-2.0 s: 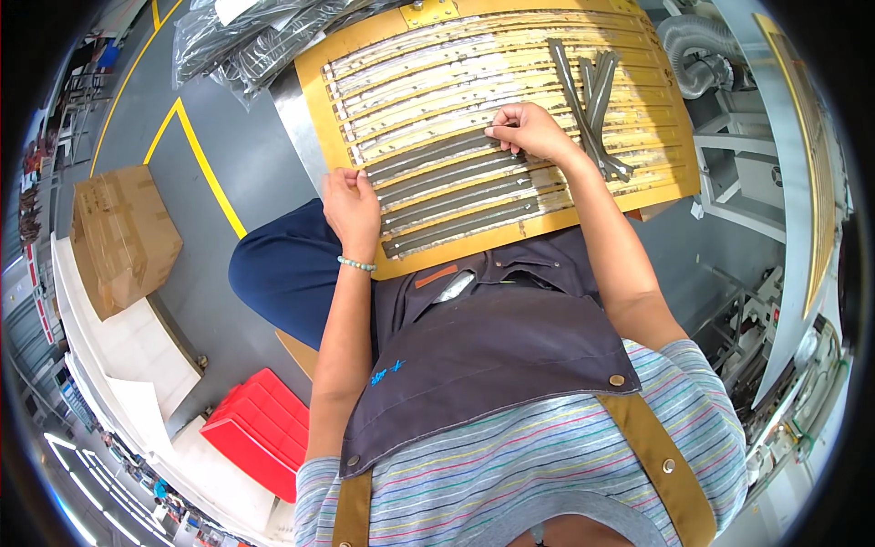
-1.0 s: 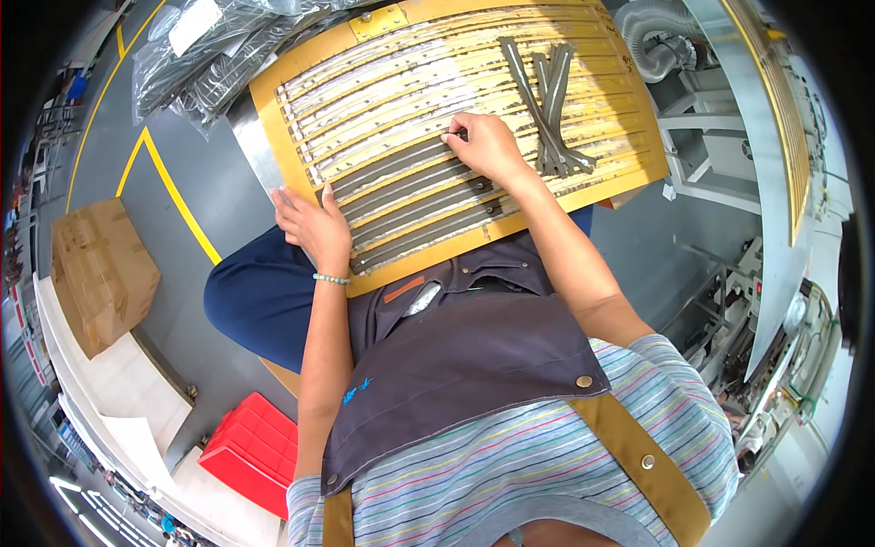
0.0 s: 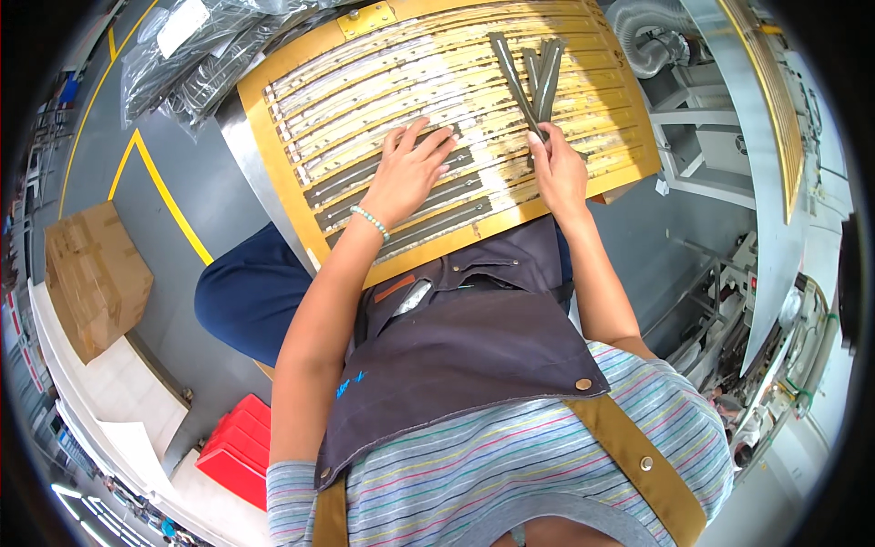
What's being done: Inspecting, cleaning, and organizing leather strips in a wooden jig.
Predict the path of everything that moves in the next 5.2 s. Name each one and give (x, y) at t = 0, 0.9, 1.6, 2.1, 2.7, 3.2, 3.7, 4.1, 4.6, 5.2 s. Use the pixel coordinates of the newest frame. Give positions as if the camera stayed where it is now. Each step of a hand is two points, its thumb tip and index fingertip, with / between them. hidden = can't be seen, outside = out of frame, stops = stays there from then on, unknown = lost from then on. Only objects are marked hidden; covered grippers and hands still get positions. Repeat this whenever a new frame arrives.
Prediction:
dark olive zipper strip: (525, 105) (526, 107) (432, 193) (390, 197) (376, 186) (393, 221) (364, 141) stops
left hand: (445, 169)/(454, 140) (310, 214)/(310, 198) (416, 212)/(397, 158) (339, 224)/(336, 225) (329, 244)/(329, 235) (332, 245)/(329, 232) (304, 171)/(297, 170) (302, 170)/(297, 169) (311, 167)/(263, 166) (309, 168)/(268, 164)
right hand: (529, 138)/(540, 129) (543, 118)/(546, 113) (431, 194)/(434, 195) (441, 177)/(443, 176) (444, 178)/(426, 177) (465, 204)/(455, 195) (427, 118)/(435, 122) (425, 114)/(435, 117) stops

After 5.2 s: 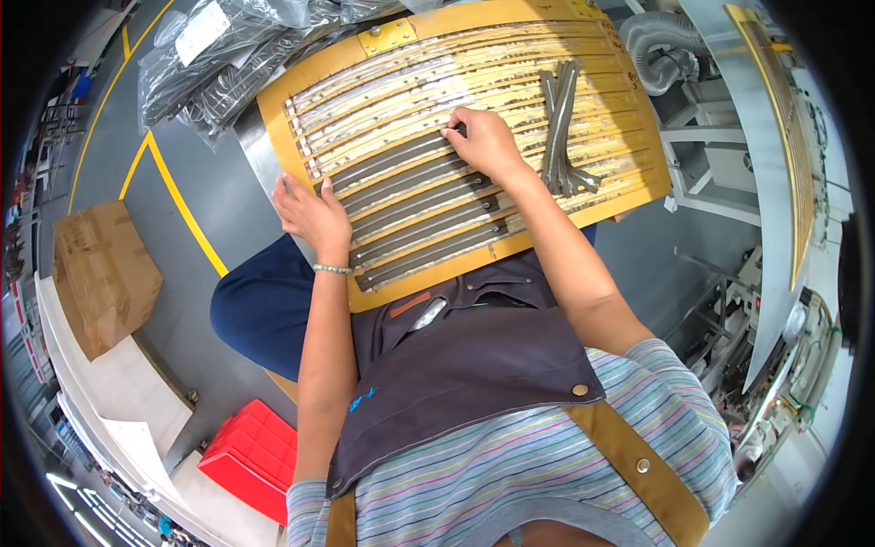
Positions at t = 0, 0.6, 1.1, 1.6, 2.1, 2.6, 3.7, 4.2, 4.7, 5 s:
dark olive zipper strip: (559, 127) (559, 127) (559, 127) (559, 127) (562, 125) (573, 120) (610, 126) (556, 137) (412, 209) (412, 215)
left hand: (327, 183)/(286, 177) (334, 179)/(292, 166) (461, 165)/(466, 135) (388, 190)/(395, 161) (320, 206)/(321, 196) (389, 202)/(396, 191) (440, 249)/(445, 236) (423, 225)/(427, 202) (403, 212)/(400, 212) (389, 226)/(384, 225)
right hand: (446, 135)/(454, 131) (450, 126)/(471, 109) (534, 165)/(546, 150) (523, 164)/(533, 147) (567, 123)/(574, 118) (583, 114)/(584, 118) (613, 131)/(609, 132) (562, 129)/(558, 130) (427, 171)/(412, 187) (446, 198)/(451, 198)

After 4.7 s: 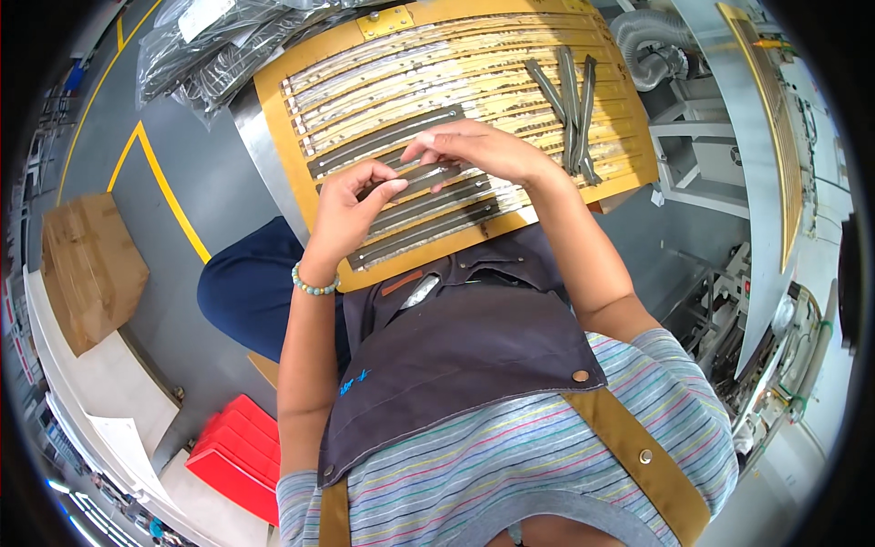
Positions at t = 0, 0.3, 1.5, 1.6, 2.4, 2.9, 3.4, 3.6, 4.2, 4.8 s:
dark olive zipper strip: (413, 168) (410, 178) (368, 104) (371, 101) (375, 101) (408, 71) (408, 71) (408, 71) (380, 107) (377, 113)
left hand: (398, 187)/(395, 187) (382, 203)/(377, 202) (311, 147)/(295, 143) (312, 142)/(280, 133) (313, 142)/(272, 130) (400, 139)/(403, 111) (448, 127)/(450, 98) (441, 130)/(438, 104) (438, 128)/(438, 103) (341, 134)/(319, 127)
right hand: (423, 145)/(406, 162) (440, 174)/(445, 175) (427, 94)/(434, 98) (425, 94)/(435, 100) (427, 95)/(434, 94) (479, 77)/(501, 67) (561, 127)/(564, 123) (487, 94)/(486, 97) (449, 91)/(452, 92) (449, 102)/(451, 91)

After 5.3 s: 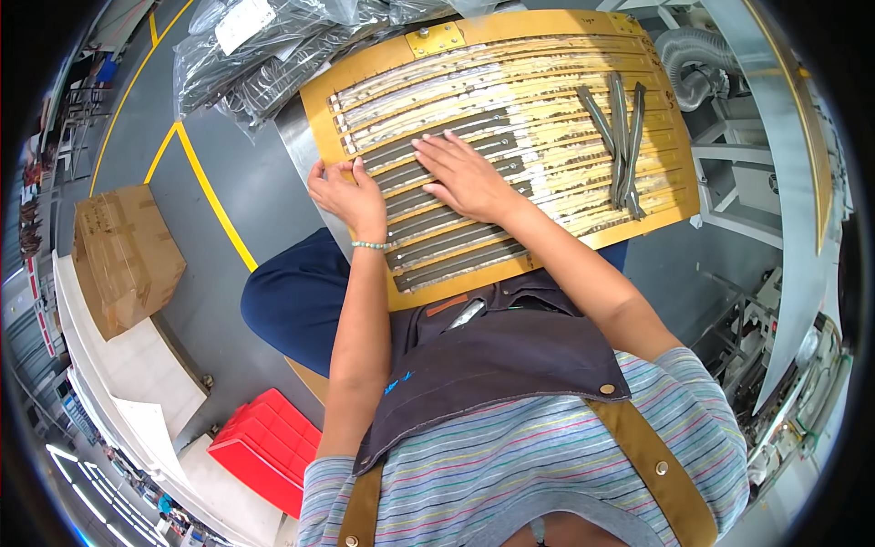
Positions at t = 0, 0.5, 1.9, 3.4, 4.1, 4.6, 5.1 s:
dark olive zipper strip: (604, 131) (604, 131) (587, 146) (414, 117) (415, 116) (420, 107) (420, 107)
left hand: (359, 162)/(347, 167) (358, 162)/(351, 170) (422, 168)/(419, 147) (351, 138)/(324, 133) unknown
right hand: (426, 187)/(420, 154) (404, 198)/(396, 156) (586, 133)/(579, 148) (465, 95)/(476, 96) (470, 95)/(479, 94) (495, 83)/(518, 71) (614, 160)/(617, 148)

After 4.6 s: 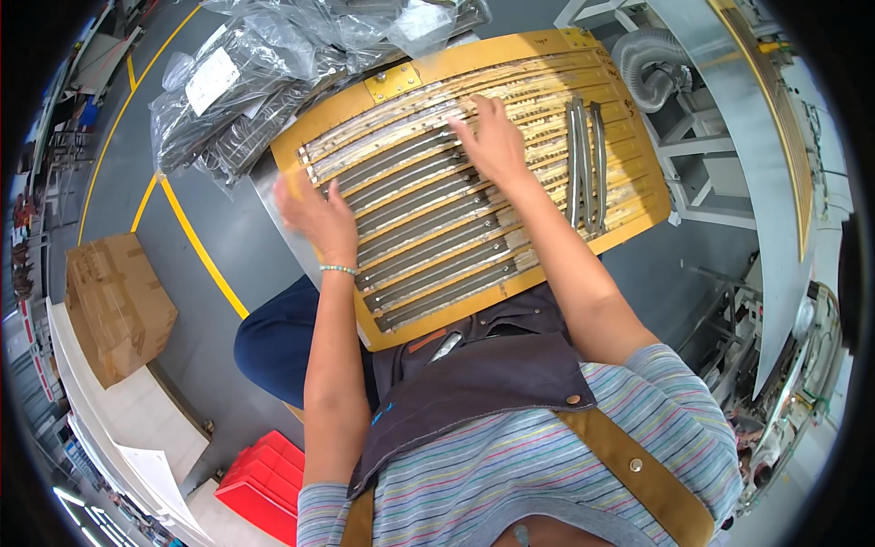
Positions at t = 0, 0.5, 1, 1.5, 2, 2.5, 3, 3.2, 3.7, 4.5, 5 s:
dark olive zipper strip: (584, 159) (584, 159) (583, 143) (523, 156) (406, 238) (367, 139) stops
left hand: (335, 178)/(307, 164) (448, 163)/(453, 136) (360, 198)/(366, 173) (403, 225)/(401, 190) (362, 259)/(366, 257) (318, 168)/(315, 171) (311, 171)/(308, 177) (312, 171)/(308, 173) (312, 170)/(298, 172) (313, 169)/(281, 164) (375, 163)/(369, 137)
right hand: (452, 120)/(475, 103) (575, 180)/(578, 166) (579, 147)/(590, 142) (529, 160)/(525, 170) (464, 226)/(463, 236) (425, 117)/(435, 118) (422, 113)/(431, 114) (421, 113)/(430, 115) (418, 115)/(431, 115) (420, 116)/(431, 111) (466, 105)/(491, 84)

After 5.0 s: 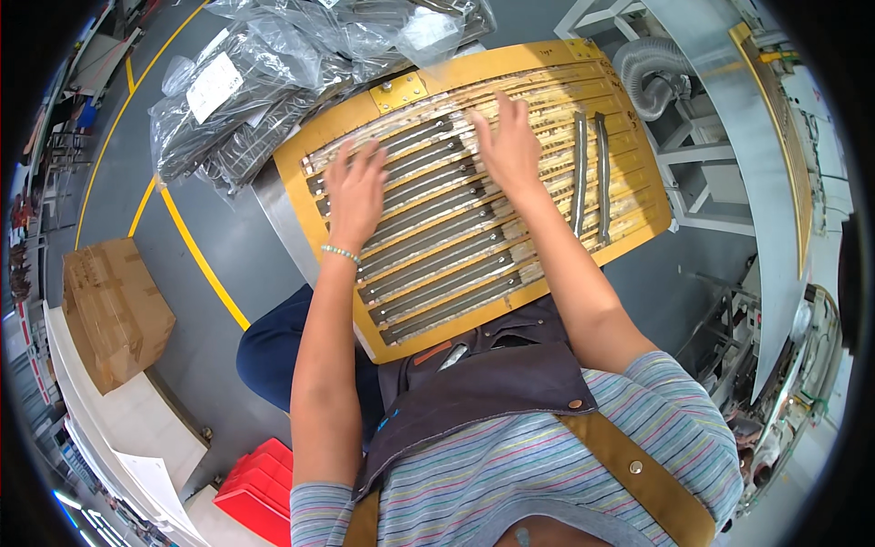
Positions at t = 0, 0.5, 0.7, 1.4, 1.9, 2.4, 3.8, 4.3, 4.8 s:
dark olive zipper strip: (580, 174) (580, 174) (587, 181) (479, 240) (432, 274) (370, 136) (364, 133) stops
left hand: (381, 174)/(376, 147) (448, 153)/(454, 126) (416, 164)/(424, 136) (451, 251)/(450, 197) (380, 282)/(380, 281) (308, 164)/(308, 168) (312, 160)/(269, 158) stops
right hand: (474, 117)/(499, 96) (574, 214)/(585, 194) (582, 195)/(591, 182) (481, 220)/(479, 231) (489, 257)/(488, 257) (431, 114)/(439, 117) (419, 105)/(431, 101) (420, 107)/(429, 103) (418, 108)/(433, 90)

